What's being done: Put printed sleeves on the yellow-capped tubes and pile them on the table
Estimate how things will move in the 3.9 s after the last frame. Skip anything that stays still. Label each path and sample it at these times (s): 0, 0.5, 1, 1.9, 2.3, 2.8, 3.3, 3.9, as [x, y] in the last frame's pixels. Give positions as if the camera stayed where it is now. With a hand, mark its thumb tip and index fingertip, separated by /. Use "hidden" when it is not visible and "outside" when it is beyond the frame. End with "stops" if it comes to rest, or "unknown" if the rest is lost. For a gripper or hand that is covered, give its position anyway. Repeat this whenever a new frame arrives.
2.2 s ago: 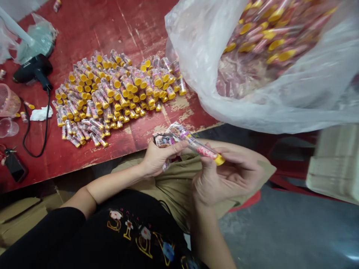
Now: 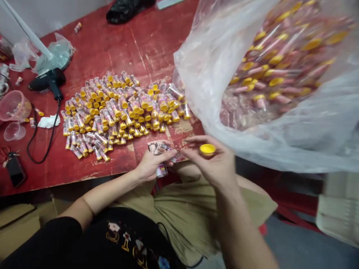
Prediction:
bunch of printed sleeves: [160, 152] [153, 162] [150, 162] [155, 166] [154, 165] [157, 169] [156, 167] [161, 172]
yellow-capped tube: [207, 152] [203, 173] [202, 173] [206, 181] [192, 183] [194, 180] [183, 176] [180, 170]
left hand: [180, 151]/[170, 145] [176, 162]/[163, 152] [170, 159]/[156, 147] [175, 163]/[165, 152] [178, 165]/[166, 160] [176, 164]/[170, 164] [177, 163]/[168, 162] [189, 179]/[178, 172]
right hand: [186, 144]/[191, 141] [175, 164]/[177, 162] [186, 169]/[187, 161] [208, 182]/[218, 170] [192, 192]/[199, 183] [203, 186]/[207, 178] [187, 190]/[191, 182] [187, 176]/[188, 174]

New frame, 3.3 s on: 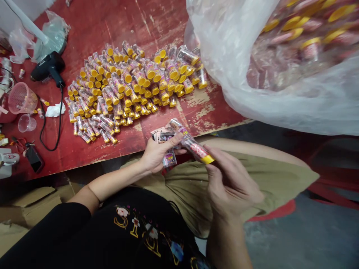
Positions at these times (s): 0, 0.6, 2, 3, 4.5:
bunch of printed sleeves: [164, 142] [170, 145] [181, 131] [166, 130] [187, 136]
yellow-capped tube: [195, 147] [191, 141] hidden hidden hidden
yellow-capped tube: hidden hidden hidden [234, 152] [225, 134]
printed sleeve: hidden hidden hidden [201, 135] [223, 130]
left hand: [188, 133]/[178, 135] [203, 146]/[189, 144] [207, 119]/[186, 118] [195, 122]/[181, 120] [238, 139]/[212, 118]
right hand: [200, 162]/[204, 153] [199, 146]/[201, 144] unknown

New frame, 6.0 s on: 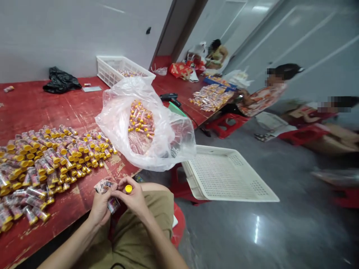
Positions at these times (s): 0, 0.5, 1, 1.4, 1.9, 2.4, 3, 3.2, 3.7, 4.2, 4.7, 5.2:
bunch of printed sleeves: [107, 192] [109, 201] [108, 192] [108, 196] [113, 200] [110, 200] stops
yellow-capped tube: [128, 190] [143, 199] [148, 194] [146, 197] [152, 192] [144, 205] [144, 211] [145, 213] [144, 211] [142, 209] [141, 212] [135, 204]
printed sleeve: hidden [124, 197] [130, 193] [127, 199] [129, 199] [127, 199] [125, 202] [125, 203] [124, 203] [125, 204] [123, 204] [123, 194]
left hand: [119, 185]/[110, 179] [122, 192]/[111, 182] [124, 185]/[113, 178] [121, 189]/[113, 182] [126, 192]/[119, 184] [122, 191]/[118, 183] [120, 193]/[118, 190] [121, 194]/[119, 191] [121, 196]/[116, 184] [122, 195]/[118, 186] [121, 194]/[116, 189] [124, 194]/[119, 184]
right hand: [112, 191]/[119, 189] [128, 192]/[129, 193] [145, 186]/[141, 185] [155, 193]/[156, 190] [158, 194]/[160, 191] [147, 207]/[152, 205] [144, 214]/[153, 214] [144, 213]/[153, 212] [145, 213]/[152, 211] [143, 210]/[149, 208] [143, 212]/[147, 209] [143, 214]/[143, 206]

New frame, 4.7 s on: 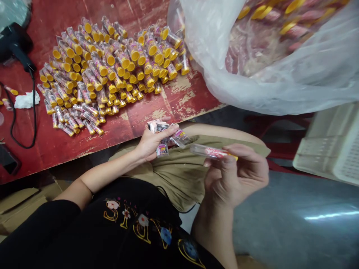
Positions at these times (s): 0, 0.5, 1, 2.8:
bunch of printed sleeves: [159, 134] [163, 132] [167, 130] [153, 127]
yellow-capped tube: [214, 153] [206, 141] [196, 127] hidden
printed sleeve: [178, 137] [187, 126] [194, 124] hidden
left hand: [181, 126]/[171, 119] [192, 126]/[179, 112] [205, 138]/[188, 118] [173, 117]/[160, 114]
right hand: [220, 154]/[229, 153] [218, 157]/[223, 147] [199, 138]/[207, 128] [220, 70]/[213, 74]

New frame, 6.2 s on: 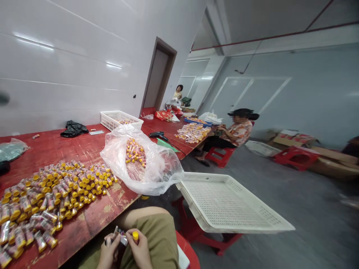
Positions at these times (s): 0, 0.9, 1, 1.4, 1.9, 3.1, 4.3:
bunch of printed sleeves: [111, 241] [119, 225] [122, 220] [126, 216] [133, 203] [124, 185] [113, 208]
yellow-capped tube: [135, 237] [147, 224] [148, 222] [148, 219] [154, 204] [150, 184] [131, 202]
printed sleeve: [121, 235] [130, 218] [132, 215] [135, 211] [142, 201] [136, 183] [125, 198]
left hand: [124, 231]/[117, 242] [131, 215]/[128, 218] [132, 214]/[129, 217] [136, 208]/[132, 212] [144, 196]/[140, 200] [136, 178]/[130, 186] [121, 191]/[123, 203]

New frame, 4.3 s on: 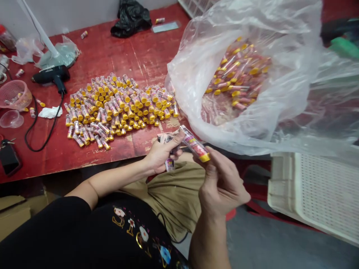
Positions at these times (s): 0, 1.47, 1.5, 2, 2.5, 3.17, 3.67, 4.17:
bunch of printed sleeves: [167, 145] [147, 113] [147, 113] [147, 125] [140, 142] [163, 141] [156, 139] [153, 131]
yellow-capped tube: [195, 146] [172, 109] [172, 109] [173, 95] hidden hidden hidden hidden
yellow-capped tube: hidden hidden hidden hidden hidden [188, 149] [194, 152] [196, 148]
printed sleeve: [189, 139] [170, 107] [170, 107] [172, 95] hidden hidden hidden hidden
left hand: [191, 130]/[181, 142] [165, 102]/[162, 101] [165, 103]/[162, 101] [156, 112]/[153, 112] [152, 134]/[148, 132] [180, 133]/[169, 133] [182, 135]/[167, 130] [174, 125]/[166, 122]
right hand: [202, 162]/[207, 152] [175, 113]/[177, 108] [175, 113]/[177, 108] [172, 98]/[173, 98] [217, 69]/[222, 66] [174, 140]/[177, 142] [184, 138]/[181, 143] [195, 144]/[200, 132]

